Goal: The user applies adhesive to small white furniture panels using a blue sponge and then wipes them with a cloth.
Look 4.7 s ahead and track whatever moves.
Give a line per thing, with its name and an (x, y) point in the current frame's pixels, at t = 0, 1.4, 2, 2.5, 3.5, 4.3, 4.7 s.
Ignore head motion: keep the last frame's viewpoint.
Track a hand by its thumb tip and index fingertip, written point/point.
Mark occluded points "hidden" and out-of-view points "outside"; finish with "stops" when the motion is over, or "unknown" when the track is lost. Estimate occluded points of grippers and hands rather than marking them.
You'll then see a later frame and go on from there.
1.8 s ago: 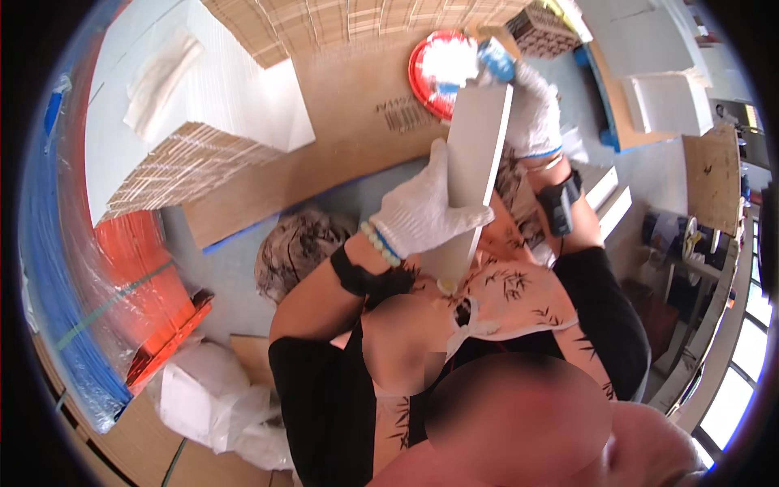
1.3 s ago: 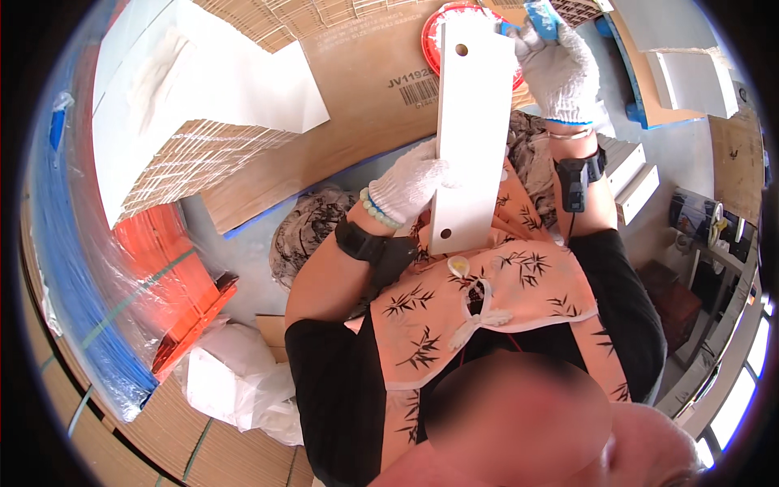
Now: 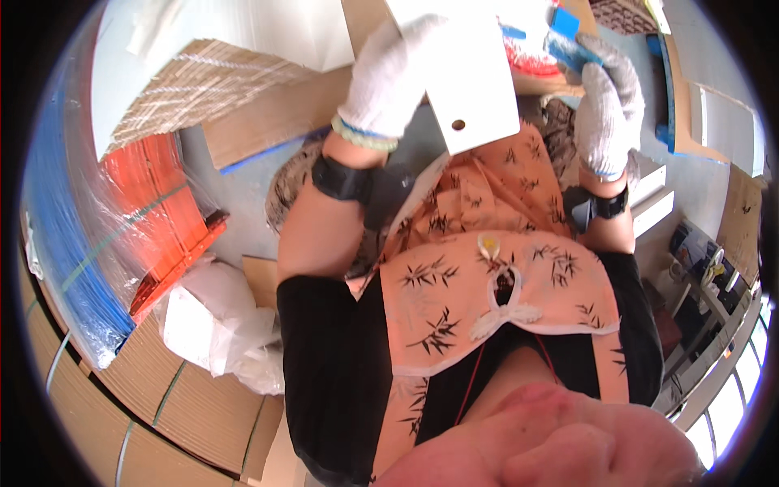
white panel with two holes: (460, 55) (290, 79) (235, 92) (245, 90) (435, 31) (442, 86) (360, 31)
small blue applicator sponge: (567, 51) (540, 57) (465, 31) (494, 90) (524, 175) (499, 32) (525, 67)
left hand: (418, 33)/(441, 7) outside/(316, 18) (252, 20)/(281, 29) (307, 39)/(349, 25) outside (393, 11)/(427, 5) outside
right hand: (590, 70)/(585, 41) (565, 66)/(556, 44) (479, 54)/(476, 21) (458, 57)/(449, 34) (530, 166)/(484, 147) (552, 31)/(500, 3) (559, 56)/(522, 32)

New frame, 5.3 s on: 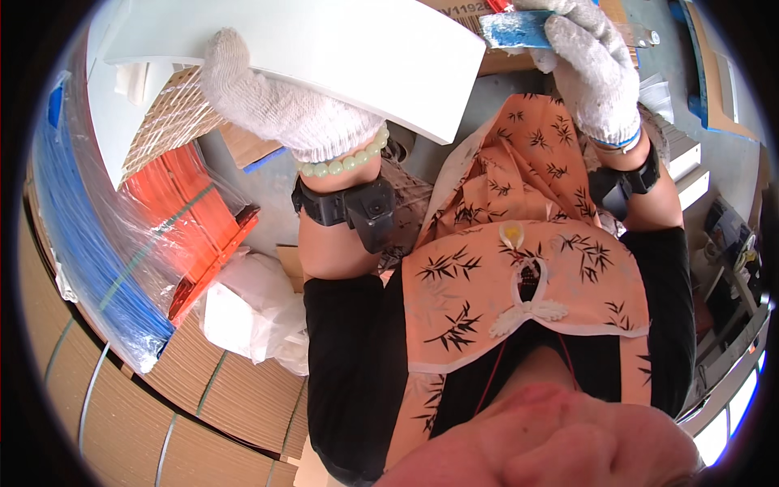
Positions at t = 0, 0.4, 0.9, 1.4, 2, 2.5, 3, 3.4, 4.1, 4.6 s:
small blue applicator sponge: (516, 29) (517, 34) (516, 37) (515, 38) (516, 40) (519, 40) (517, 41) (513, 44) stops
left hand: (209, 34)/outside (216, 42)/outside (225, 48)/outside (224, 57)/outside (221, 56)/outside (217, 61)/outside outside (216, 29)/outside (235, 40)/outside (227, 43)/outside
right hand: (558, 28)/(530, 8) (551, 48)/(535, 13) (541, 59)/(533, 22) (532, 65)/(534, 29) (519, 73)/(527, 35) (528, 71)/(535, 31) (526, 76)/(532, 35) (524, 80)/(530, 36) stops

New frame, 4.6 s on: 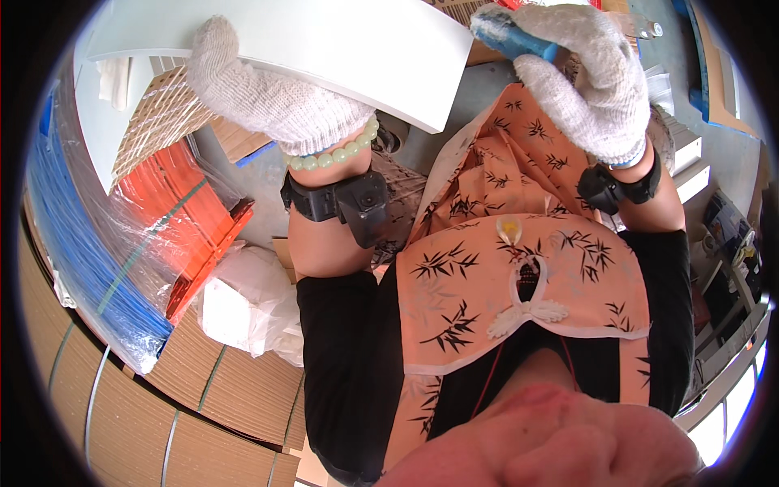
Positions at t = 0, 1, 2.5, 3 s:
white panel with two holes: (314, 37) outside outside (675, 117)
small blue applicator sponge: (511, 33) (588, 25) (526, 115) (664, 132)
left hand: (194, 45)/outside (382, 7)/outside outside outside
right hand: (520, 62)/(523, 21) (616, 10)/outside (539, 77)/(504, 68) (675, 132)/(667, 124)

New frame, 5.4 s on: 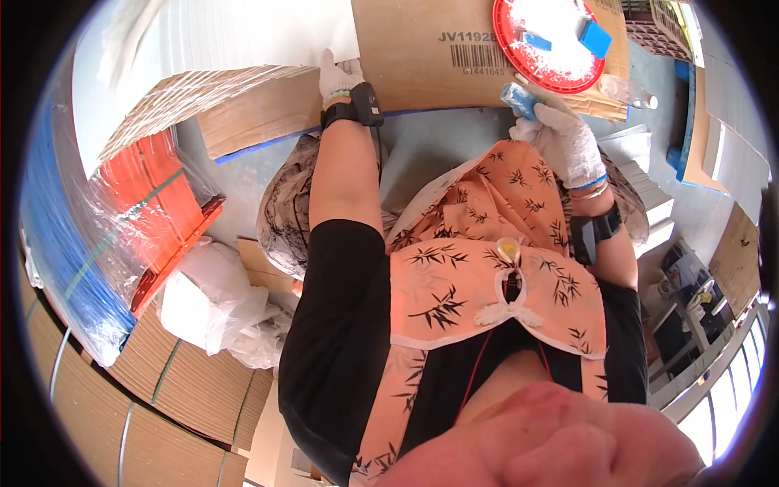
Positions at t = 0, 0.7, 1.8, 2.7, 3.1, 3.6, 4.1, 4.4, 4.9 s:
white panel with two holes: (331, 24) (370, 15) (484, 92) (439, 66) (434, 76) (438, 73) (411, 67) (437, 80) (514, 125)
small blue applicator sponge: (521, 101) (519, 89) (549, 83) (568, 68) (567, 72) (562, 73) hidden hidden hidden
left hand: (322, 54)/(333, 49) (368, 54)/(354, 59) (483, 117)/(490, 95) (370, 10)/(455, 4) (343, 17)/(455, 2) (344, 3)/outside outside outside (513, 78)/(560, 56)
right hand: (542, 106)/(518, 89) (539, 97)/(517, 79) (575, 109)/(557, 75) (574, 71)/(569, 64) (573, 77)/(568, 74) (584, 43)/(577, 39) (463, 163)/(435, 115) (494, 106)/(476, 66) (547, 29)/outside

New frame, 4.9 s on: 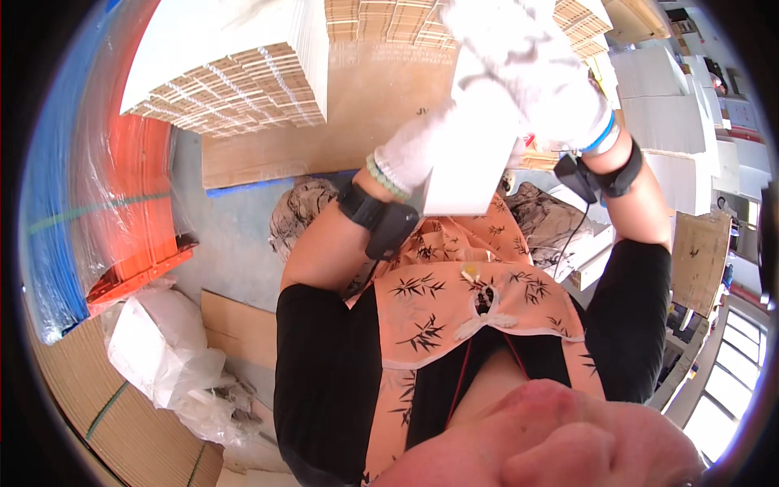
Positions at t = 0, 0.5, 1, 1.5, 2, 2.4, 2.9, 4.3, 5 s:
white panel with two holes: (477, 134) (507, 89) (513, 90) (515, 100) (426, 89) (452, 123) (475, 81) (453, 117) (442, 136)
left hand: (474, 91)/(505, 89) (504, 130)/(526, 128) (490, 128)/(514, 122) (481, 135)/(502, 134) (382, 47)/(447, 50) (427, 64)/(449, 64) (421, 57)/(431, 44) (437, 81)/(440, 65) (404, 51)/(468, 62)
right hand: (495, 74)/(476, 31) outside (535, 22)/outside (538, 34)/(528, 11) (428, 182)/(402, 140) (467, 150)/(455, 124) (505, 141)/(499, 116) (442, 156)/(474, 97) (585, 119)/(586, 106)

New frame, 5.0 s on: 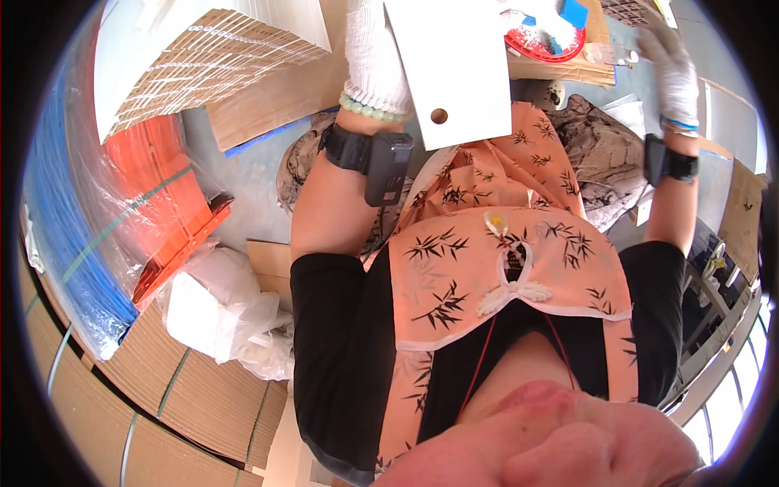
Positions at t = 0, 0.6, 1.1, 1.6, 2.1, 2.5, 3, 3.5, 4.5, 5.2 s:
white panel with two holes: (453, 55) (454, 7) outside (478, 39) (500, 65) (504, 68) (497, 66) (488, 52) (470, 62) (447, 60)
clear plastic bottle: (609, 54) (609, 54) (644, 76) (610, 35) (536, 54) (522, 77) (516, 92) (524, 102) (547, 84) (643, 82)
right hand: (643, 34)/(642, 18) (619, 85)/(650, 89) (631, 76)/(646, 81) (628, 72)/(617, 11) (598, 77)/(546, 10) (591, 86)/(536, 25) (592, 91)/(534, 30) (605, 103)/(544, 43) (599, 96)/(565, 37) (639, 83)/(653, 79)

